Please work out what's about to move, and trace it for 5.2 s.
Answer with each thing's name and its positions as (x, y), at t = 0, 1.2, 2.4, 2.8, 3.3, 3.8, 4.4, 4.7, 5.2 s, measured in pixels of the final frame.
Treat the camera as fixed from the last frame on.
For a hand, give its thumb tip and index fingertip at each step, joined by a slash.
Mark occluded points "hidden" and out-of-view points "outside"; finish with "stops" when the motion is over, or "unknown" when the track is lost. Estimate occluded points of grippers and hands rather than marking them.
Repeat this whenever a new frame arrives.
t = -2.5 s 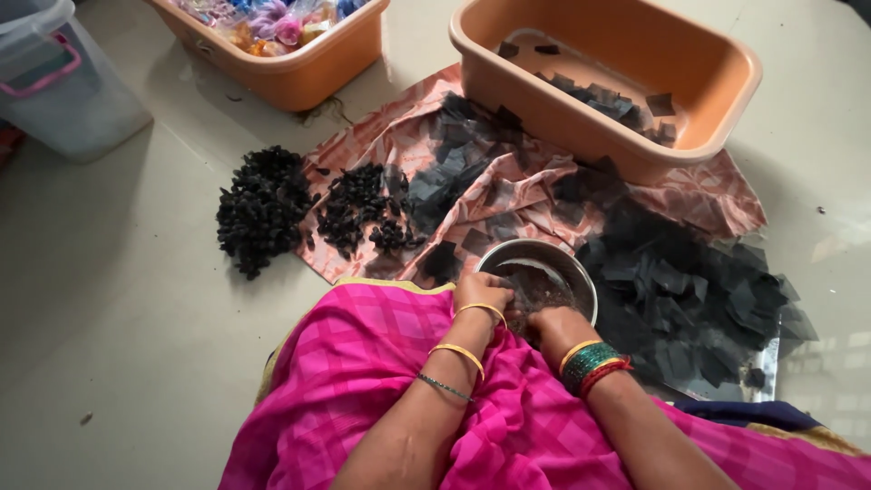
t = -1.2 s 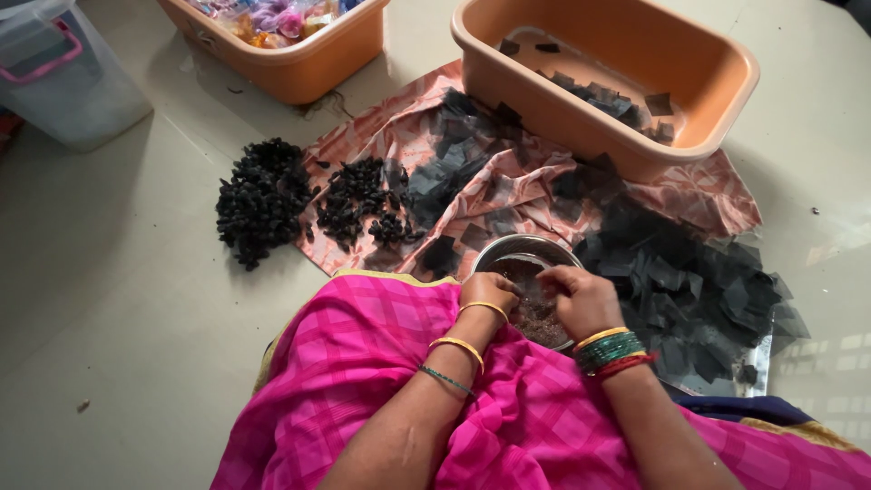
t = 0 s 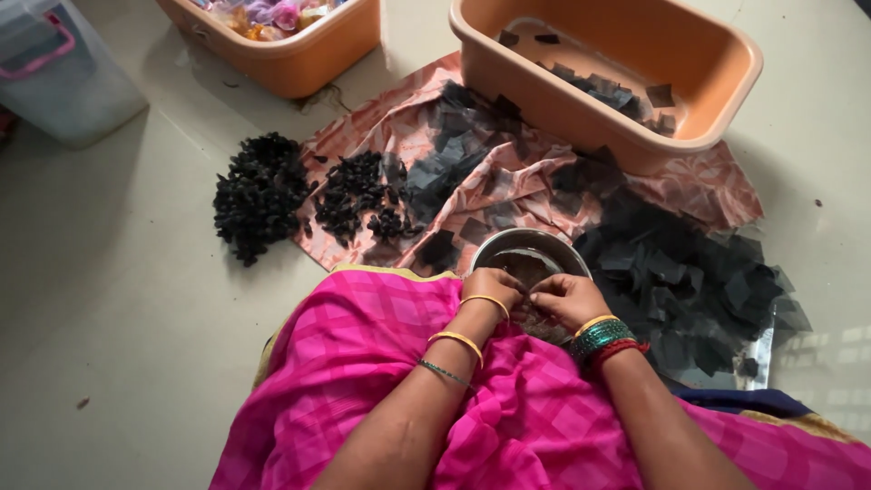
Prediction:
small black fabric square: (528, 295) (524, 292) (534, 292) (526, 289) (528, 284) (524, 282) (526, 281) (529, 282) (536, 275)
left hand: (520, 297)/(522, 290) (509, 287)/(514, 279) (525, 295)/(520, 281) (515, 285)/(514, 278) (521, 285)/(520, 281) (521, 285)/(519, 279) (530, 291)/(523, 276) (533, 295)/(522, 274) (530, 273)/(533, 262)
right hand: (534, 296)/(532, 293) (543, 324)/(540, 318) (548, 288)/(549, 280) (546, 299)/(535, 280) (540, 288)/(534, 280) (540, 290)/(536, 282) (538, 295)/(531, 278) (539, 294)/(537, 278) (549, 291)/(539, 278)

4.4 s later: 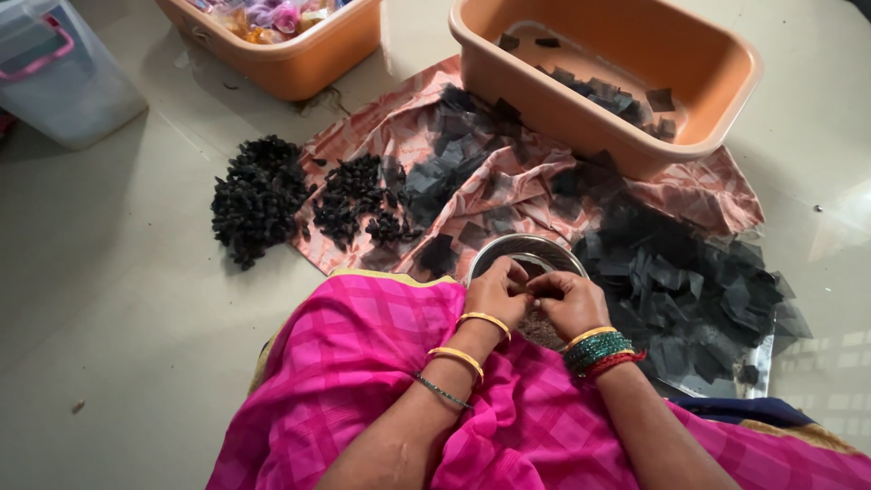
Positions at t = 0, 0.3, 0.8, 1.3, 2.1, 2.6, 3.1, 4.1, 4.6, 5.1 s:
left hand: (530, 297)/(524, 282) (534, 301)/(523, 280) (530, 278)/(534, 267) (527, 291)/(530, 287) (531, 294)/(524, 288) (521, 271)/(526, 287) (501, 254)/(536, 279) (540, 279)/(551, 266) (540, 290)/(549, 280) (532, 275)/(535, 287)
right hand: (538, 301)/(532, 284) (539, 300)/(537, 284) (550, 297)/(540, 285) (542, 299)/(537, 291) (540, 302)/(534, 290) (538, 298)/(534, 294) (507, 316)/(505, 315) (554, 288)/(553, 284) (557, 284)/(560, 288) (541, 281)/(536, 287)

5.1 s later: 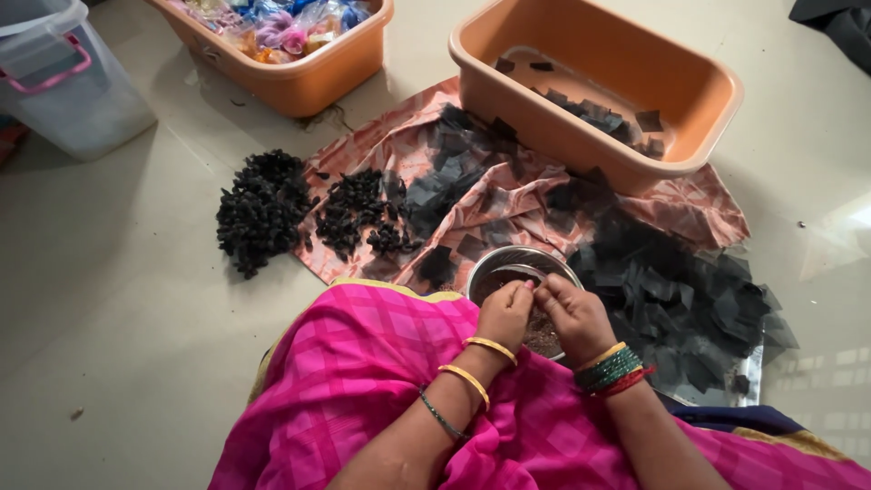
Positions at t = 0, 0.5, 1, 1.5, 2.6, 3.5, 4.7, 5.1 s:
left hand: (529, 287)/(532, 298) (540, 290)/(538, 319) (541, 299)/(544, 286) (524, 282)/(527, 301) (544, 321)/(546, 348) (588, 483)/outside outside (515, 454)/(520, 438)
right hand: (538, 292)/(534, 298) (542, 301)/(541, 301) (553, 285)/(545, 297) (536, 288)/(526, 295) (453, 310)/(451, 308) (511, 356)/(505, 345) (513, 347)/(506, 336) (502, 424)/(480, 406)

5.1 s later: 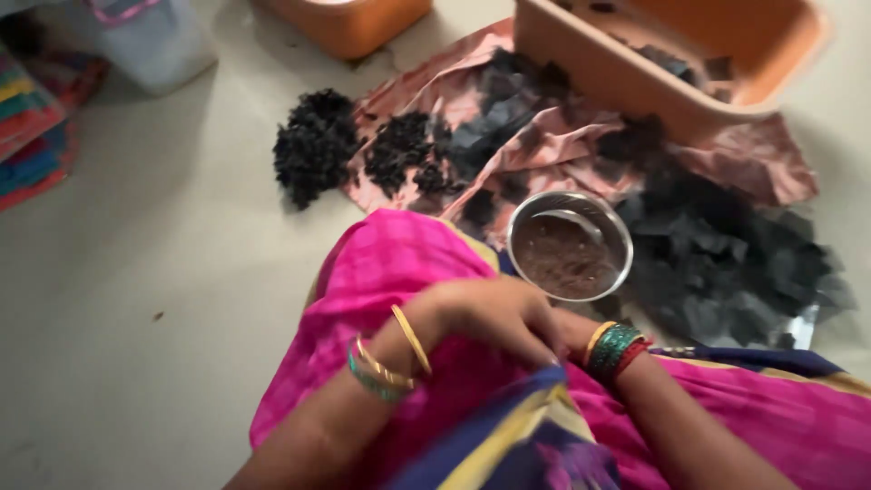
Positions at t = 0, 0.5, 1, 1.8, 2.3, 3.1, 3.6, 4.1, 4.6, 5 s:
small black fabric square: hidden hidden hidden (586, 260) (562, 245) (563, 231) (542, 224) (533, 217) (516, 179) (543, 231)
left hand: (548, 373)/(554, 363) (562, 349)/(556, 340) (577, 324)/(576, 316) (582, 271)/(581, 259) (546, 239)/(545, 234) (550, 219)/(552, 214) (527, 214)/(526, 209) (517, 204)/(516, 202) (506, 187)/(501, 180) (533, 227)/(533, 225)
right hand: (534, 359)/(513, 341) (687, 278)/(685, 281) (624, 334)/(632, 326) (597, 270)/(593, 251) (598, 273)/(593, 261) (568, 250)/(564, 234) (734, 252)/(777, 229) (636, 235)/(628, 240) (560, 283)/(559, 267) (559, 279)/(554, 276)

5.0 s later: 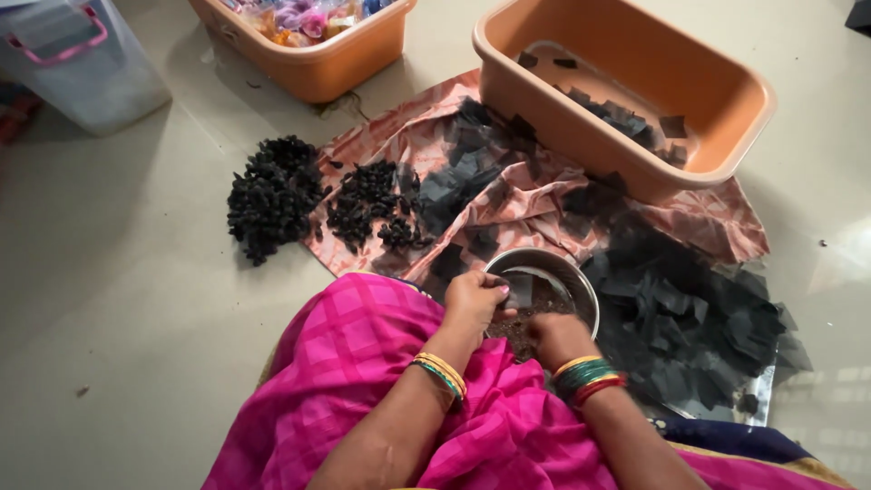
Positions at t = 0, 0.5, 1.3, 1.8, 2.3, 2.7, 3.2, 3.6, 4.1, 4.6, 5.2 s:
small black fabric square: (517, 290) (528, 311) (524, 302) (530, 303) (533, 309) (532, 309) (529, 306) (531, 300) (531, 299) (534, 301) (534, 312)
left hand: (507, 286)/(507, 284) (522, 304)/(523, 304) (509, 295)/(512, 292) (514, 304)/(521, 303) (529, 314)/(521, 296) (515, 303)/(518, 296) (512, 298)/(517, 294) (523, 298)/(523, 288) (523, 301)/(530, 293) (528, 303)/(524, 277) (526, 313)/(525, 304)
right hand: (535, 339)/(530, 335) (542, 309)/(531, 301) (542, 341)/(536, 335) (545, 299)/(537, 285) (546, 309)/(545, 301) (549, 313)/(544, 303) (539, 316)/(532, 299) (553, 310)/(539, 297) (551, 311)/(541, 301) (540, 313)/(532, 289) (545, 314)/(539, 304)

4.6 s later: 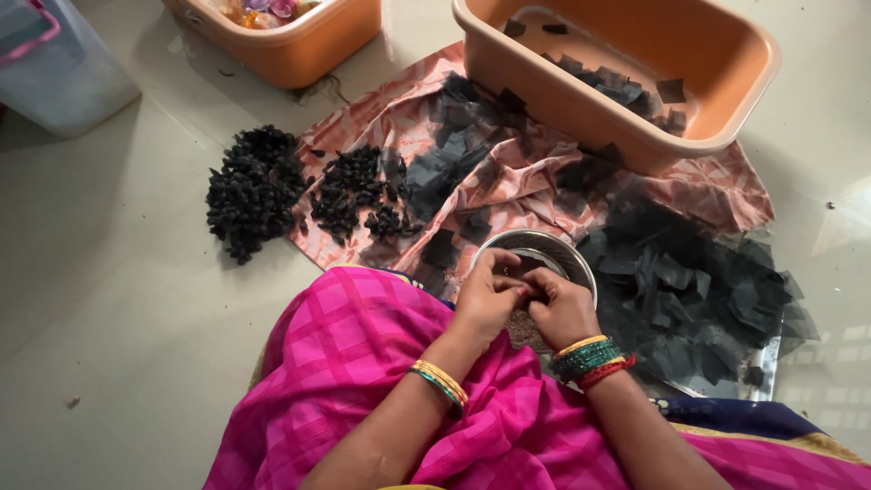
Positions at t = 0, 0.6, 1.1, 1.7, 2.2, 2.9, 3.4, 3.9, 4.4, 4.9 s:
small black fabric square: (528, 287) (528, 298) (528, 295) (528, 297) (521, 299) (523, 297) (513, 298) (516, 295) (518, 291) (527, 290)
left hand: (523, 289)/(518, 263) (521, 299)/(520, 290) (519, 296)/(512, 290) (521, 297)/(520, 289) (515, 291)/(509, 290) (516, 291)/(514, 287) (504, 262)/(510, 278) (466, 248)/(527, 270) (504, 273)/(523, 271) (523, 285)/(534, 287)
right hand: (535, 299)/(526, 275) (540, 300)/(534, 290) (525, 307)/(521, 280) (537, 303)/(531, 294) (524, 304)/(527, 295) (539, 296)/(529, 291) (533, 305)/(522, 296) (505, 318)/(497, 306) (529, 291)/(529, 286) (535, 291)/(539, 286)

